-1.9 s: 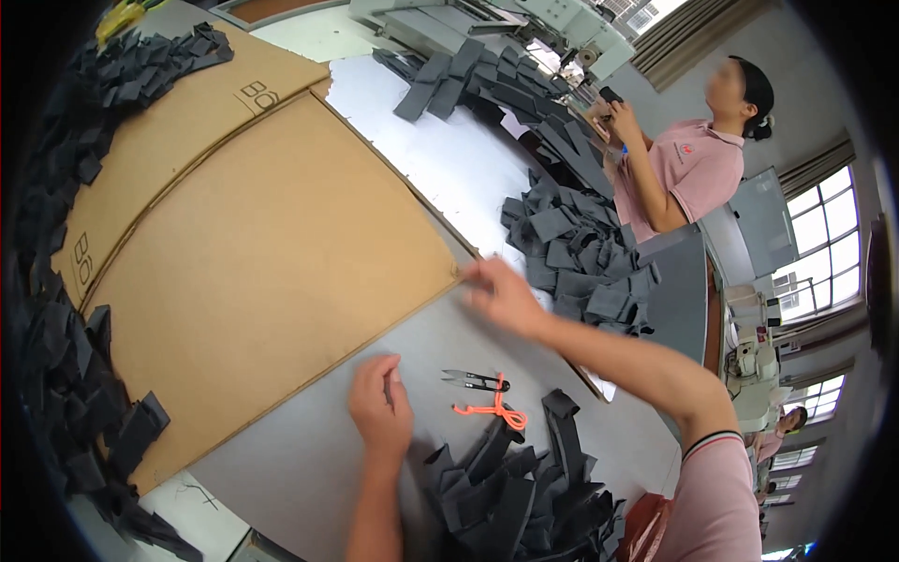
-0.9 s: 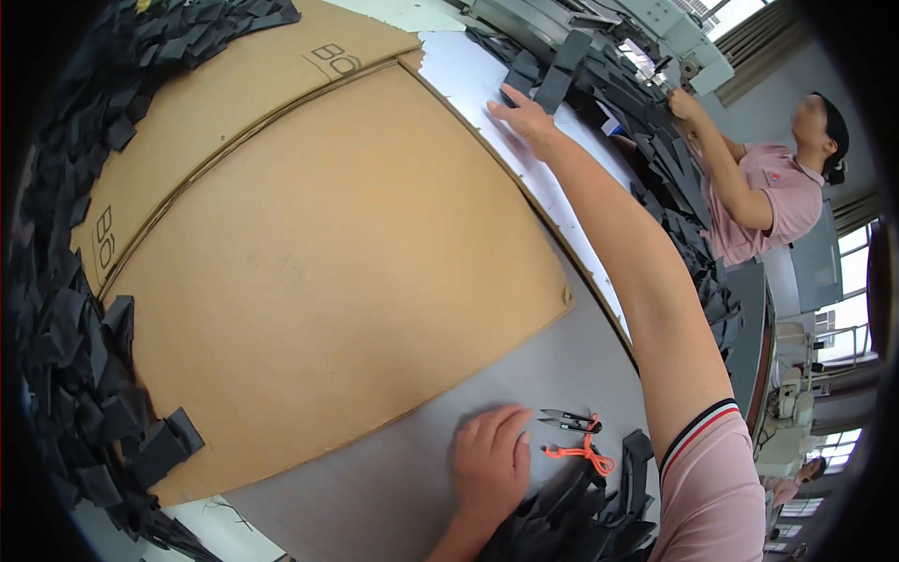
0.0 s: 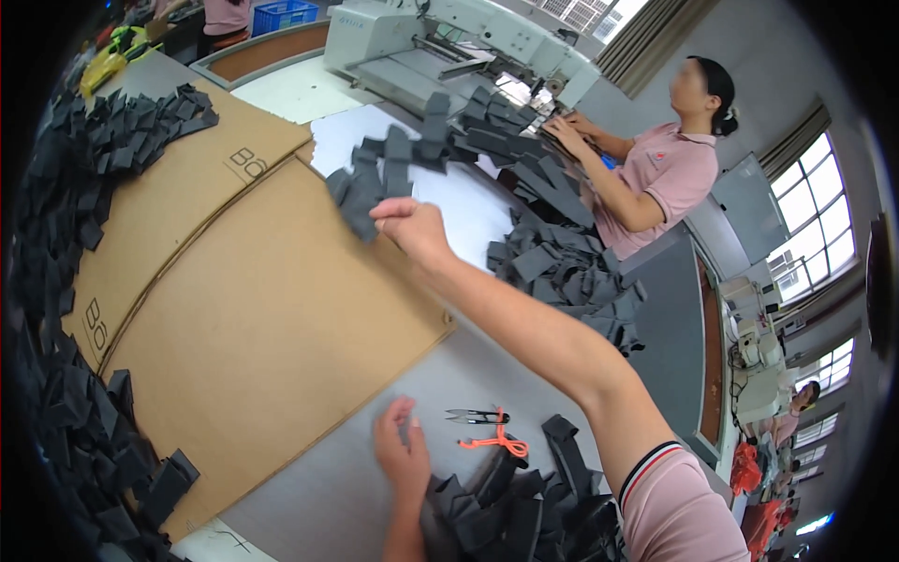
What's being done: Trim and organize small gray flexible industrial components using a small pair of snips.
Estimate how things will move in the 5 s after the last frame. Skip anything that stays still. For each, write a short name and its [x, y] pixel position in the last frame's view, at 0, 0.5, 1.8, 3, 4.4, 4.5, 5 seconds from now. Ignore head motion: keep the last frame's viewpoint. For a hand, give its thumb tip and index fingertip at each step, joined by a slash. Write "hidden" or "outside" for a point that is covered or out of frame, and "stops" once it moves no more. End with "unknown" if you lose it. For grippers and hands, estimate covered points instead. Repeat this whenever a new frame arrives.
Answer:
chain of gray fabric strips: [377, 176] [390, 231] [393, 241] [414, 249] [425, 225] [427, 223] [412, 155]
left hand: [415, 422]/[406, 404] [329, 363]/[375, 338] [369, 312]/[376, 303] [375, 296]/[378, 287] [389, 224]/[384, 210] [390, 223]/[384, 207] [412, 3]/outside
right hand: [378, 227]/[374, 216] [389, 318]/[379, 306] outside outside outside outside outside

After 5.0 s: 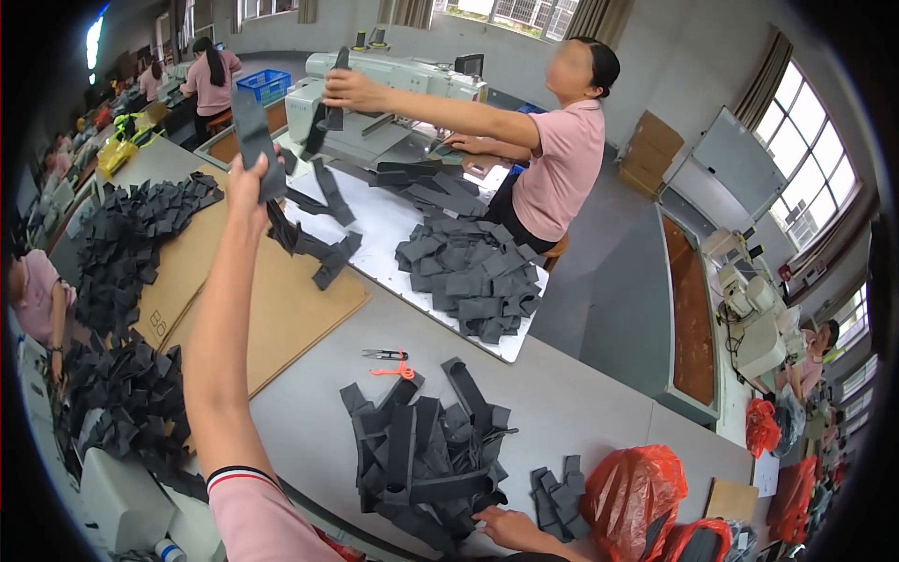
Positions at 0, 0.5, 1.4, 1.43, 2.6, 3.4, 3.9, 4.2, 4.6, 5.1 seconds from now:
chain of gray fabric strips: [284, 211] [303, 353] [329, 357] [330, 356] [375, 509] outside [427, 561] [371, 500] [384, 512] [354, 506]
bundle of gray fabric strips: [426, 452] [426, 452] [430, 444] [430, 444] [425, 492] [494, 510] [494, 515] [446, 475] [440, 469] [423, 479]
left hand: [265, 154]/[266, 144] [289, 332]/[288, 324] [317, 385]/[300, 350] [319, 387]/[302, 357] [443, 543]/[428, 517] outside/[472, 561] outside/[445, 553] [429, 528]/[426, 506] [422, 515]/[437, 512] [387, 516]/[394, 512]
right hand: [480, 532]/[475, 519] [463, 489]/[458, 477] [447, 404]/[430, 370] [447, 401]/[430, 368] outside/[466, 519] outside/[590, 528] [621, 561]/[633, 511] [453, 557]/[458, 520] [430, 561]/[426, 542] outside/[480, 556]

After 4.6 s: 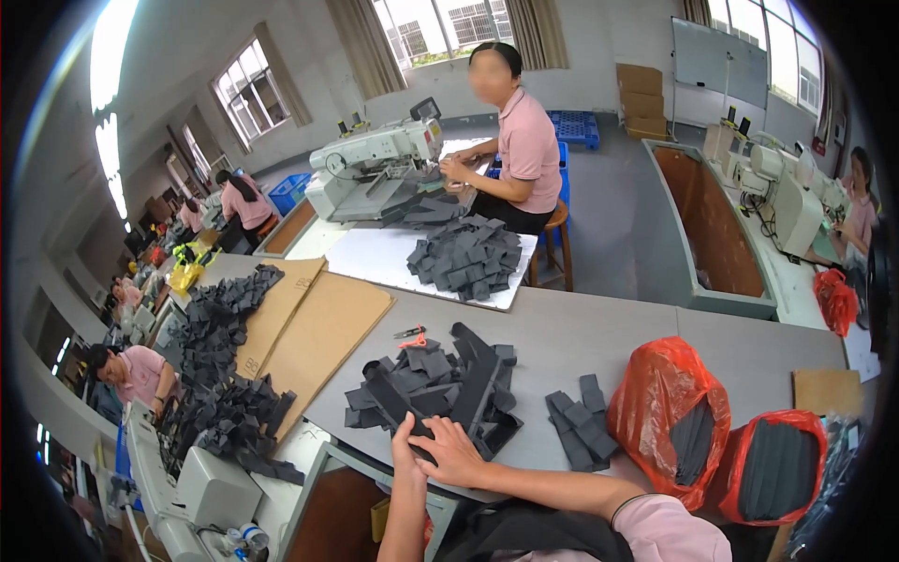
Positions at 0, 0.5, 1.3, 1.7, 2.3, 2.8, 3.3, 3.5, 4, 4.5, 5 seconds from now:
black snips with orange cord: [410, 332] [410, 332] [410, 332] [410, 332] [410, 332] [410, 332] [410, 332] [410, 332] [406, 335] [412, 330] [438, 320]
chain of gray fabric strips: [377, 407] [369, 421] [383, 447] [386, 438] [376, 425] [358, 410] hidden hidden hidden hidden hidden
bundle of gray fabric strips: [438, 391] [428, 404] [436, 405] [437, 401] [433, 402] [413, 402] [404, 396] [403, 393] [424, 388] [436, 389] [446, 404]
left hand: [406, 411]/[425, 415] [395, 428]/[404, 430] [445, 436]/[454, 434] [439, 432]/[438, 428] [436, 436]/[427, 422] [409, 445]/[407, 416] [377, 424]/[375, 400] [377, 429]/[373, 411] [402, 425]/[399, 412] [419, 416]/[419, 414] [431, 421]/[406, 420]
right hand: [422, 462]/[411, 436] [457, 476]/[453, 446] [452, 437]/[443, 416] [449, 441]/[436, 422] [448, 439]/[433, 420] [478, 415]/[466, 415] [494, 346]/[486, 350] [463, 329]/[459, 333] [409, 337]/[411, 331] [418, 332]/[420, 331] [441, 316]/[437, 317]

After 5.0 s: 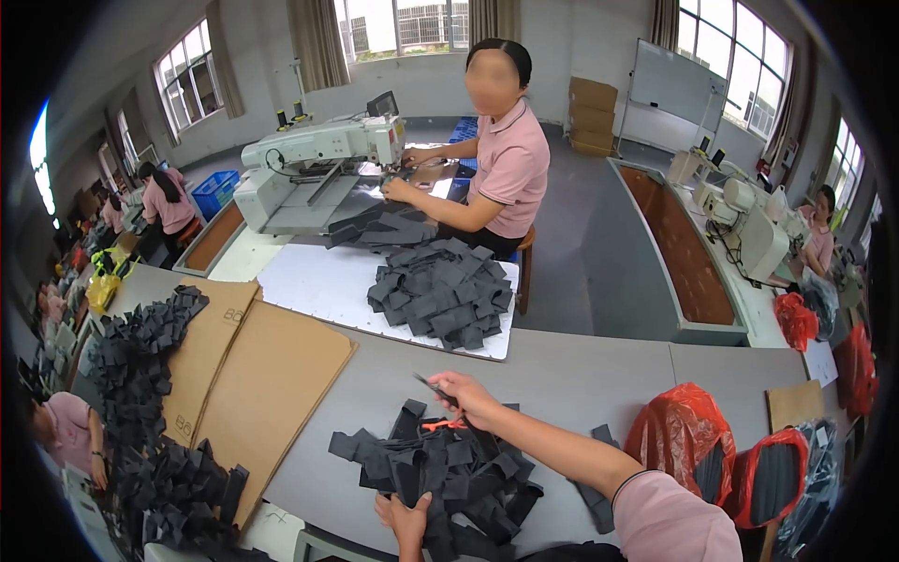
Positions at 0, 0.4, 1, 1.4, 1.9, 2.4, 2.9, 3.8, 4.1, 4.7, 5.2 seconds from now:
black snips with orange cord: [440, 392] [530, 467] [527, 496] [507, 478] [536, 450] hidden hidden hidden hidden hidden [573, 483]
bundle of gray fabric strips: [442, 475] [435, 466] [430, 473] [425, 475] [437, 477] [465, 466] [451, 467] [451, 467] [449, 466] [430, 482] [424, 502]
left hand: [432, 499]/[396, 498] [425, 493]/[393, 488] [410, 495]/[393, 486] [397, 493]/[377, 482] [402, 493]/[396, 486] [441, 496]/[442, 482] [434, 507]/[437, 490] [434, 517]/[437, 488] [439, 518]/[437, 487] [422, 530]/[415, 501] [419, 553]/[407, 520]
right hand: [438, 383]/[431, 383] [513, 469]/[504, 479] [511, 492]/[501, 496] [495, 473]/[499, 465] [527, 444]/[530, 436] [510, 435]/[498, 436] [504, 443]/[490, 444] [509, 437]/[492, 438] [512, 440]/[494, 441] [511, 442]/[493, 445] [559, 475]/[546, 481]

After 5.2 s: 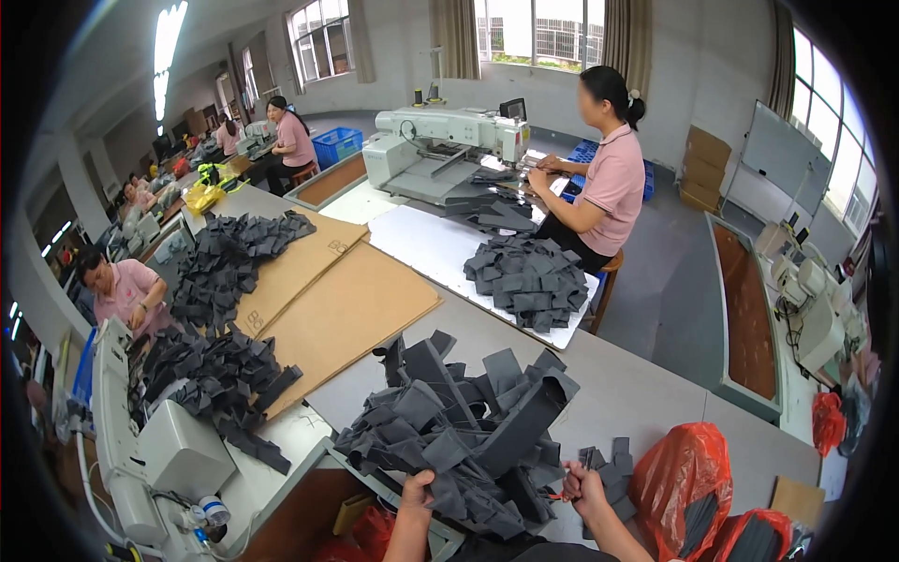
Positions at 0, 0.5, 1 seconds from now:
black snips with orange cord: [584, 469] [567, 503] [564, 501]
bundle of gray fabric strips: [457, 433] [446, 446] [441, 451]
left hand: [431, 474]/[433, 447] [415, 489]/[423, 460] [406, 494]/[413, 465]
right hand: [575, 462]/[562, 464] [560, 497]/[544, 504] [555, 497]/[541, 504]

